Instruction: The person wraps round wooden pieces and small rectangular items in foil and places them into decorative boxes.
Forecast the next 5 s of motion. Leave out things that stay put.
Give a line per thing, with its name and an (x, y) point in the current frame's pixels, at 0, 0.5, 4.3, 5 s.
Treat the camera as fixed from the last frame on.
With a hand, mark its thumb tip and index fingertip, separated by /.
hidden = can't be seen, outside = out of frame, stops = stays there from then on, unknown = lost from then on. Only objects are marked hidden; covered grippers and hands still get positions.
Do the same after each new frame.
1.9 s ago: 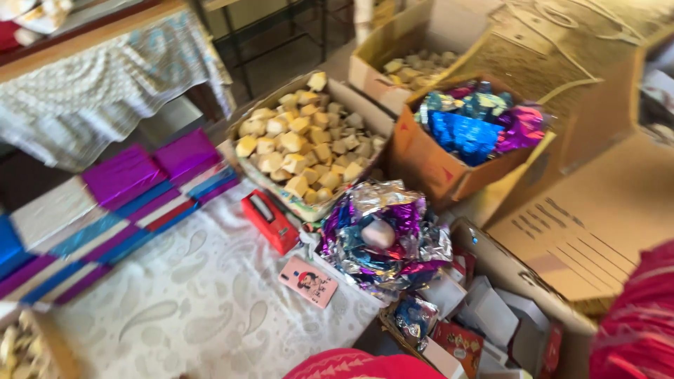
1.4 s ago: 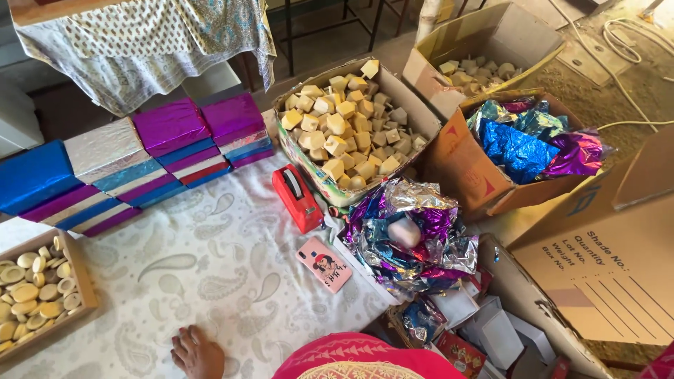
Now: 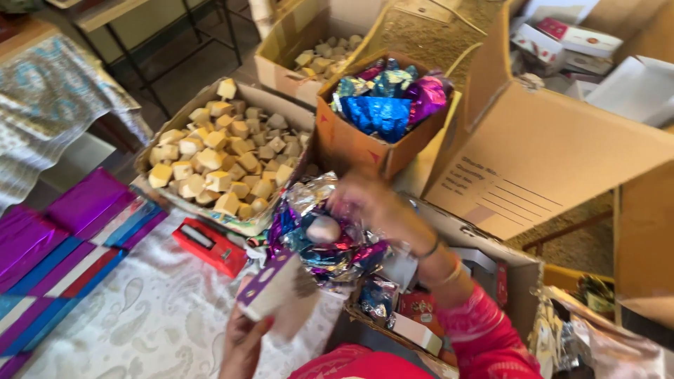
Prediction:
cream patterned box lid with purple side: (280, 295) (220, 320) (230, 331) (240, 332)
plain white cardboard box: (635, 93) (635, 93) hidden (450, 248)
left hand: (272, 319)/(259, 285) (214, 337)/(202, 313) (225, 347)/(215, 326) (233, 348)/(227, 328)
right hand: (346, 204)/(340, 199) (663, 44)/outside unknown

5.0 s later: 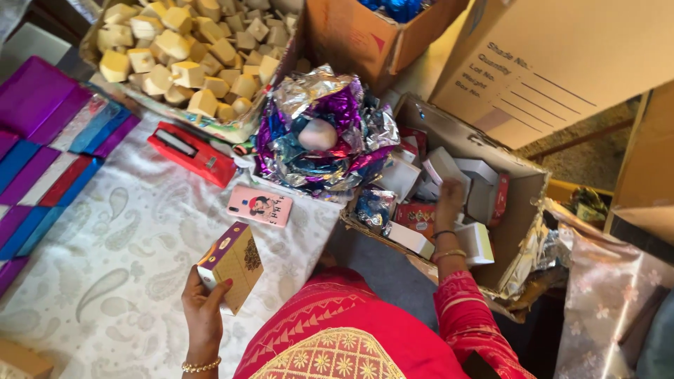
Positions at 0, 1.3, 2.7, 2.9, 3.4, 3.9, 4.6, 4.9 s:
cream patterned box lid with purple side: (232, 265) (190, 288) (184, 286) (184, 285) (185, 279) (188, 273) stops
small white open box base: hidden (244, 219) (182, 282) (179, 282) (179, 277) (182, 271) stops
left hand: (226, 281)/(217, 263) (201, 322)/(209, 313) (217, 303)/(164, 296) (209, 300)/(162, 292) (202, 300)/(174, 290) (210, 330)/(181, 322) (217, 330)/(187, 319) (220, 329)/(189, 318)
right hand: (445, 183)/(452, 179) (274, 216)/(273, 194) (214, 275)/(215, 252) (211, 276)/(212, 253) (217, 279)/(212, 255) (260, 261)/(254, 251) (262, 71)/(262, 55) (254, 84)/(256, 61)

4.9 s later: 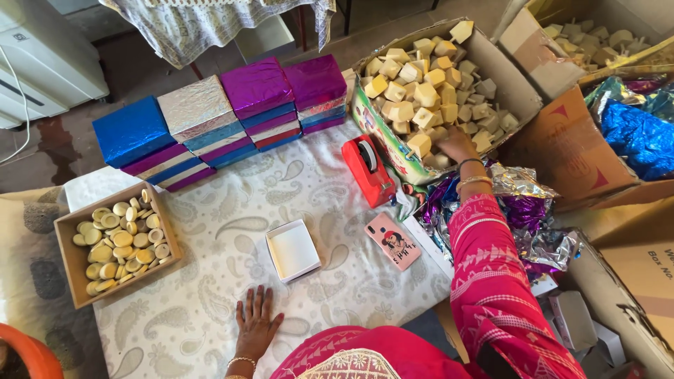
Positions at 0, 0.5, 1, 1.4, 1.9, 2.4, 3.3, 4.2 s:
wooden spinning top block: hidden (450, 124) (350, 206) (277, 240) (281, 238) stops
wooden spinning top block: hidden (449, 146) (365, 225) (333, 230) (301, 236) (307, 238) (297, 259) (301, 260)
left hand: (282, 315)/(267, 289) (281, 314)/(266, 289) (281, 311)/(267, 286) (280, 314)/(266, 288) (281, 316)/(267, 290) (280, 314)/(266, 290) (278, 314)/(265, 290) (293, 279)/(293, 259)
right hand: (434, 142)/(446, 125) (440, 132)/(458, 120) (352, 216)/(359, 195) (286, 246)/(282, 229) (289, 233)/(291, 224) (307, 242)/(301, 232) (295, 255)/(291, 254) (293, 242)/(281, 218)

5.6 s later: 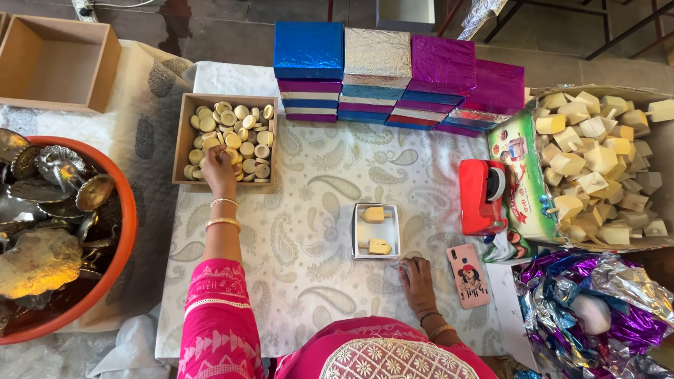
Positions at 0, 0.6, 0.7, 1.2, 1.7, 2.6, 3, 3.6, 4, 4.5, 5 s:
small stack of round wooden discs: hidden hidden hidden (243, 158) (236, 150) (251, 168) (332, 245) (371, 259) (372, 266) (394, 247) (382, 237)
left hand: (226, 152)/(225, 149) (241, 149)/(230, 140) (247, 155)/(231, 145) (250, 161)/(241, 152) (247, 147)/(240, 148) (260, 171)/(249, 159) (339, 249)/(332, 234) (362, 270)/(364, 249) (365, 272)/(365, 254) (365, 279)/(366, 258) (356, 283)/(366, 264)
right hand: (400, 270)/(403, 262) (401, 269)/(403, 261) (401, 269)/(403, 261) (402, 270)/(404, 261) (402, 269)/(404, 260) (403, 271)/(405, 263) (368, 275)/(376, 252) (368, 272)/(374, 249) (367, 278)/(372, 254) (387, 257)/(396, 239) (377, 242)/(387, 222)

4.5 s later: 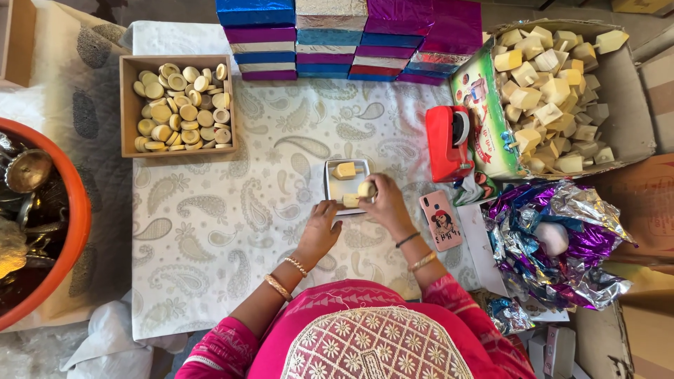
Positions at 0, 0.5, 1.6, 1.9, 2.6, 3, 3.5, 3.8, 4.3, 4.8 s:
cream patterned box lid with purple side: hidden hidden (348, 192) (340, 187) (353, 229) (356, 213) (355, 183) (353, 182) (352, 178) (358, 175)
small white open box base: (348, 185) (348, 185) (353, 187) (366, 178) (355, 178) (355, 178) hidden hidden hidden hidden
wooden spinning top block: (345, 169) (345, 169) (345, 169) (365, 160) (352, 166) (352, 166) hidden hidden hidden hidden
wooden spinning top block: (351, 200) (351, 200) (351, 200) (367, 194) (359, 196) hidden hidden hidden hidden hidden
small stack of round wooden discs: (365, 189) (354, 185) (359, 186) (373, 177) (360, 179) (360, 179) hidden hidden hidden hidden
left hand: (341, 224)/(340, 204) (332, 230)/(341, 210) (326, 198)/(326, 181) (342, 224)/(337, 211) (341, 221)/(342, 215) (342, 193)/(339, 186) (339, 166)/(336, 150) (336, 167)/(335, 153) (373, 204)/(363, 169) (373, 203)/(364, 166)
right hand: (360, 200)/(366, 181) (350, 191)/(357, 169) (373, 187)/(377, 176) (386, 181)/(392, 170) (381, 185)/(385, 177) (373, 215)/(376, 199) (370, 175)/(375, 163) (368, 175)/(372, 158) (370, 193)/(374, 181) (371, 205)/(374, 197)

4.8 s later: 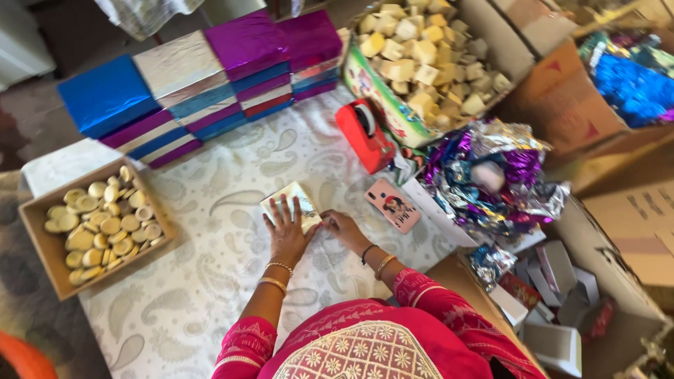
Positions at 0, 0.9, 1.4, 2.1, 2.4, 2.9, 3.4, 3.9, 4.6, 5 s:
cream patterned box lid with purple side: (291, 208) (294, 209) (305, 208) stops
smooth pale pink stone: (487, 176) (487, 176) (468, 175) (514, 174) (504, 172) hidden hidden hidden hidden hidden
crumpled light blue foil sheet: hidden (475, 177) (475, 177) (472, 170) (458, 166) (413, 177) (360, 215) (356, 228) (377, 213) (399, 207)
crumpled silver foil sheet: (503, 138) (503, 138) (503, 138) (503, 138) (520, 131) (504, 147) (496, 155) stops
left hand: (319, 225)/(295, 197) (310, 224)/(289, 197) (414, 199)/(422, 192) (447, 166)/(438, 158) (427, 159)/(424, 152) (388, 157)/(398, 150) (351, 196)/(348, 198) (348, 201)/(355, 199) (354, 196)/(352, 188) (380, 214)/(378, 196)
right hand: (322, 226)/(321, 217) (444, 234)/(439, 234) (454, 186)/(476, 162) (527, 174)/(513, 163) (511, 170)/(507, 162) (464, 182)/(475, 167) (464, 178)/(477, 156) (465, 184)/(480, 165) (493, 190)/(500, 179) (403, 185)/(401, 179)

